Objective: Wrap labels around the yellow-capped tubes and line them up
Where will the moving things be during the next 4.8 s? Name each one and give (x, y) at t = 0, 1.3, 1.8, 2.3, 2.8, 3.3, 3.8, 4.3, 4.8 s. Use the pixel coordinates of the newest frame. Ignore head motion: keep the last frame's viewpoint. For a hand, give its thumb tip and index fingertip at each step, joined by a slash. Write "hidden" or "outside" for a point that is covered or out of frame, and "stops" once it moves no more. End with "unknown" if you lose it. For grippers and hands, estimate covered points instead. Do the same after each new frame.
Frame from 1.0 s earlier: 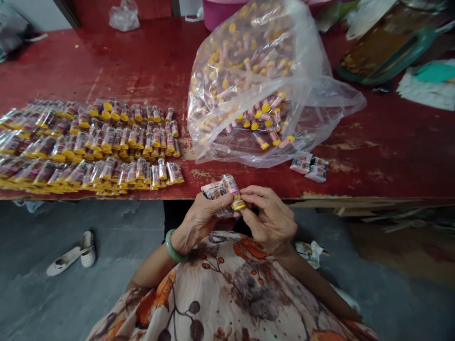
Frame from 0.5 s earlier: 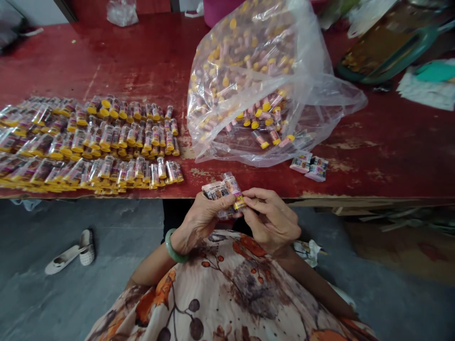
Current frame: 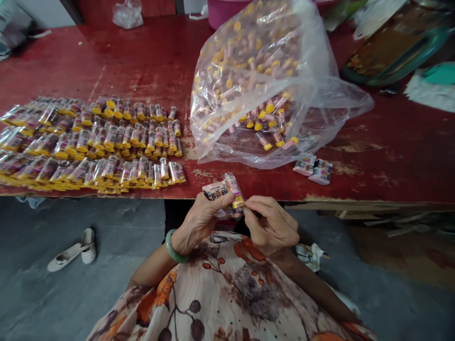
stack of printed label sleeves: (215, 191) (198, 182) (190, 159) (184, 137) (219, 168) (204, 171) (209, 177) (210, 177) (213, 181)
yellow-capped tube: (234, 191) (217, 187) (163, 104) (168, 107) stops
yellow-capped tube: (278, 138) (278, 138) (278, 138) (267, 154) (252, 174) (257, 188) (258, 203) (246, 192) (237, 186)
left hand: (236, 193)/(234, 192) (217, 186)/(218, 183) (171, 108)/(167, 106) (194, 122)/(191, 123) (243, 168)/(231, 169) (228, 167)/(222, 168) (234, 173)/(227, 174) (232, 176)/(226, 177) (237, 178)/(230, 182)
right hand: (248, 209)/(246, 204) (239, 212)/(246, 179) (256, 196)/(255, 184) (261, 138)/(260, 137) (240, 179)/(247, 172) (254, 195)/(248, 176) (249, 202)/(253, 195) (248, 205)/(247, 201) (243, 204)/(239, 200)

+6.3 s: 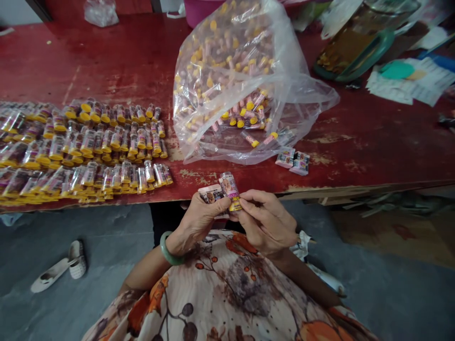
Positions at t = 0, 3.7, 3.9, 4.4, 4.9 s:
stack of printed label sleeves: (210, 194) hidden hidden hidden (263, 177)
yellow-capped tube: (250, 139) (292, 195) (295, 195) (292, 196) (308, 211)
right hand: (243, 207)/(236, 204) (287, 201)/(297, 190) (293, 198)/(299, 191) (290, 201)/(293, 192) (314, 213)/(311, 189)

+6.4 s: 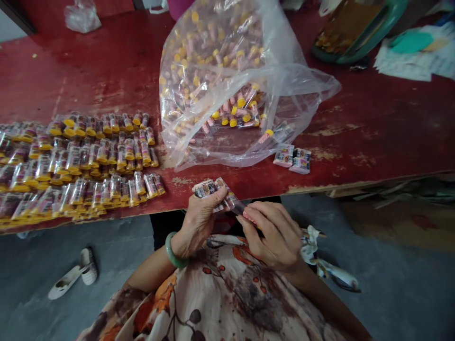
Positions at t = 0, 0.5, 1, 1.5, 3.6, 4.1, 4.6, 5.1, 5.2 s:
stack of printed label sleeves: (205, 190) (201, 195) (207, 198) (205, 198) (87, 115) (180, 180) (199, 182) (185, 189) (184, 190)
yellow-capped tube: (238, 207) (236, 212) (229, 198) (229, 199) (135, 121) stops
yellow-capped tube: (265, 136) (265, 136) (265, 136) (265, 136) hidden hidden (243, 183) (245, 203) (247, 209)
left hand: (229, 187)/(226, 186) (224, 196)/(219, 196) (227, 204)/(225, 198) (227, 205)/(225, 199) (115, 111)/(117, 115) (192, 177)/(192, 178) (219, 182)/(220, 184) (206, 184)/(200, 182) (206, 186)/(199, 184)
right hand: (243, 218)/(242, 214) (228, 214)/(226, 210) (238, 216)/(235, 206) (237, 216)/(233, 208) (247, 141)/(243, 144) (259, 142)/(251, 144) (223, 188)/(229, 177) (250, 193)/(240, 187) (254, 198)/(241, 191)

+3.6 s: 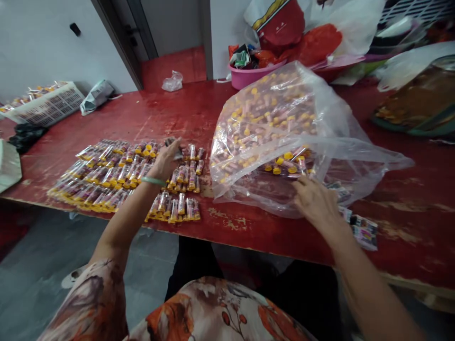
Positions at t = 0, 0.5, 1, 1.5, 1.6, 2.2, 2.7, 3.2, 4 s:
stack of printed label sleeves: (171, 145) (227, 212) (244, 219) (229, 221) (229, 222) (230, 228) (229, 226) (231, 229) (231, 232)
yellow-capped tube: hidden hidden (292, 236) (295, 258) (298, 265) (287, 258) (287, 289) (283, 258) (263, 254)
left hand: (188, 145)/(188, 147) (239, 212)/(238, 213) (267, 227)/(264, 227) (252, 223)/(243, 219) (252, 225)/(242, 221) (251, 229)/(247, 227) (246, 226)/(241, 221) (248, 230)/(242, 225) (250, 234)/(247, 230)
right hand: (296, 191)/(291, 194) (311, 196)/(300, 195) (268, 233)/(274, 224) (303, 249)/(289, 239) (307, 256)/(292, 244) (294, 266)/(296, 256) (298, 283)/(285, 262) (286, 269)/(287, 255) (271, 267)/(267, 256)

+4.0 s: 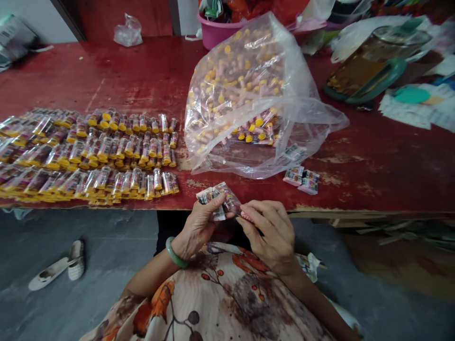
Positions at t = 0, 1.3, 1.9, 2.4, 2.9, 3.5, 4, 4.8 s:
stack of printed label sleeves: (208, 197) (215, 206) (216, 205) (216, 205) (216, 208) (213, 207) (213, 209) (216, 213)
yellow-capped tube: (237, 209) (235, 205) (236, 207) (237, 212) (236, 213) (235, 209) (235, 208) (238, 218)
left hand: (226, 195)/(223, 192) (239, 215)/(236, 210) (238, 213)/(237, 207) (237, 216)/(237, 209) (238, 218)/(239, 211) (236, 216)/(236, 210) (237, 219)/(236, 213) (238, 226)/(238, 218)
right hand: (244, 219)/(241, 209) (248, 222)/(247, 211) (234, 231)/(241, 186) (233, 232)/(236, 195) (235, 231)/(237, 196) (244, 224)/(239, 222) unknown

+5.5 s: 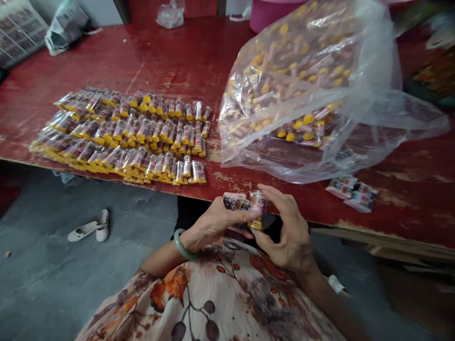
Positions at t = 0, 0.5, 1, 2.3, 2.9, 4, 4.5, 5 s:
stack of printed label sleeves: (235, 202) (204, 139) (181, 93) (245, 186) (240, 187) (240, 191) (248, 199) (248, 200)
yellow-capped tube: (257, 209) (231, 153) (211, 108) stops
yellow-capped tube: hidden hidden hidden (292, 200) (304, 227) (264, 199) (271, 202) (270, 203)
right hand: (257, 226)/(265, 194) (263, 224)/(263, 208) (326, 171)/(323, 167) (270, 200)/(278, 203) (300, 231)/(302, 220) (260, 218)/(272, 198) (281, 221)/(282, 209) (282, 219)/(279, 213)

